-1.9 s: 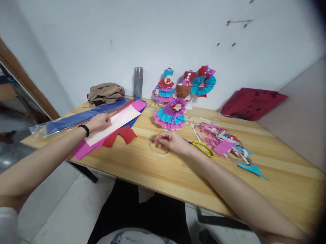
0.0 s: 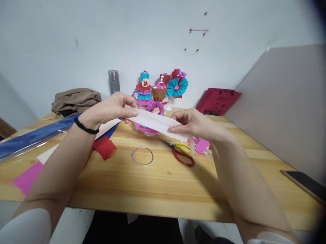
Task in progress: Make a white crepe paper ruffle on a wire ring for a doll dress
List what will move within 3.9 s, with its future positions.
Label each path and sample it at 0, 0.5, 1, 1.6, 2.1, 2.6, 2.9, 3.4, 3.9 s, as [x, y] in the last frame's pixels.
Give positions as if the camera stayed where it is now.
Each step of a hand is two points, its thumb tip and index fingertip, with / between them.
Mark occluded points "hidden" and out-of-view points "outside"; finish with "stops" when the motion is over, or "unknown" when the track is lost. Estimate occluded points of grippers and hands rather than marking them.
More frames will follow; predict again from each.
narrow white crepe paper strip: [159, 123] [151, 120] [163, 142] [131, 120] [135, 134] [141, 141] [148, 151] [142, 146] [140, 146]
scissors with red and yellow handles: [177, 149] [177, 149] [177, 149] [176, 150] [179, 149] [155, 136] [152, 137] [169, 147] [162, 154]
left hand: [139, 115]/[136, 114] [114, 111]/[110, 112] [159, 156]/[156, 152] [121, 88]/[122, 89] [127, 118]/[124, 114] [139, 127]/[136, 123] [144, 135]/[144, 130] [142, 137]/[140, 133] [145, 139]/[143, 137]
right hand: [168, 132]/[172, 131] [178, 132]/[183, 133] [173, 146]/[176, 143] [181, 148]/[176, 148] [182, 151]/[178, 146] [146, 145]/[155, 131] [140, 147]/[148, 131] [162, 150]/[153, 145] [152, 160]/[149, 142]

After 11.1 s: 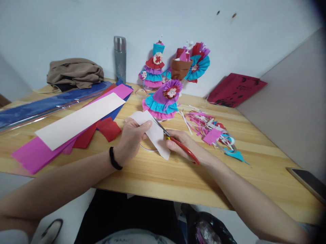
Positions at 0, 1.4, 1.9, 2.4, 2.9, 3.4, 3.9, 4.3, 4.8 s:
narrow white crepe paper strip: [154, 134] [163, 136] [162, 137] [161, 138] [162, 139] [163, 140] stops
left hand: [155, 122]/[153, 121] [159, 121]/[157, 118] [160, 122]/[158, 117] [160, 123]/[157, 117] [160, 124]/[156, 118] [160, 122]/[157, 118] [159, 120]/[158, 120] [159, 122]/[157, 123] [161, 124]/[159, 127]

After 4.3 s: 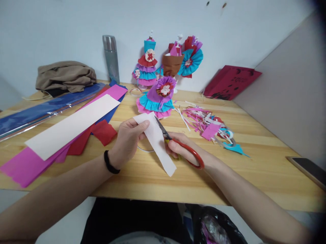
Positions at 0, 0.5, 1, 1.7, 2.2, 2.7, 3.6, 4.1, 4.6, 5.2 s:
scissors with red and yellow handles: [171, 139] [171, 139] [169, 138] [170, 139] [171, 140] [171, 139] [179, 137] [174, 140] stops
right hand: [167, 144]/[169, 151] [167, 142]/[167, 150] [164, 143]/[169, 151] [163, 144]/[169, 151] [167, 143]/[171, 152] [163, 144]/[168, 151] [174, 144]/[165, 141] [164, 144]/[164, 146] [161, 146]/[164, 146] [162, 146]/[164, 147]

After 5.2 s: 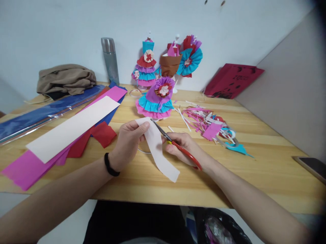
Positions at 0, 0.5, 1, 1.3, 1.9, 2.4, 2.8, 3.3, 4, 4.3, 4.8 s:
narrow white crepe paper strip: [156, 149] [156, 151] [159, 151] [158, 151] [157, 148] [148, 138] [147, 136] [151, 134] [148, 122] [145, 119] [147, 127]
scissors with red and yellow handles: [172, 142] [171, 143] [172, 143] [171, 143] [179, 138] [184, 140] [194, 146] stops
left hand: [153, 123]/[152, 129] [154, 124]/[154, 128] [153, 125]/[153, 129] [152, 126]/[153, 129] [149, 121]/[149, 124] [139, 114]/[138, 114] [143, 117]/[142, 111] [124, 104]/[123, 102] [103, 95]/[101, 97] [101, 97]/[99, 96] [143, 120]/[144, 117]
right hand: [161, 148]/[164, 148] [164, 147]/[165, 150] [163, 147]/[168, 152] [162, 149]/[167, 151] [170, 145]/[173, 146] [186, 144]/[179, 135] [161, 142]/[157, 121] [165, 151]/[164, 146] [182, 140]/[184, 137] [186, 135]/[190, 135] [171, 136]/[173, 136]

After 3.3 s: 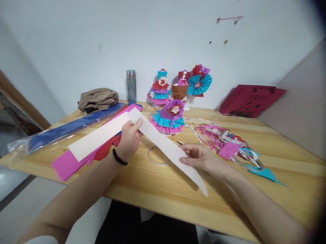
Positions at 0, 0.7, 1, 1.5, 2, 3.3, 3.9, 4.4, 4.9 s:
narrow white crepe paper strip: [165, 145] [162, 134] [160, 132] [162, 139] [159, 139] [155, 136] [157, 137] [161, 139] [161, 139]
scissors with red and yellow handles: [187, 148] [187, 148] [187, 148] [187, 148] [187, 148] [199, 154] [197, 150] hidden hidden
left hand: [145, 119]/[143, 117] [128, 111]/[127, 113] [126, 112]/[125, 112] [158, 132]/[159, 130] [148, 128]/[148, 126] [157, 133]/[155, 131] [160, 135]/[159, 133] [164, 137]/[163, 134] [164, 139]/[164, 136]
right hand: [178, 161]/[176, 158] [194, 153]/[196, 152] [197, 149]/[202, 150] [183, 148]/[185, 150] [180, 152]/[181, 154] [205, 159]/[202, 155] [199, 165]/[183, 147] unknown

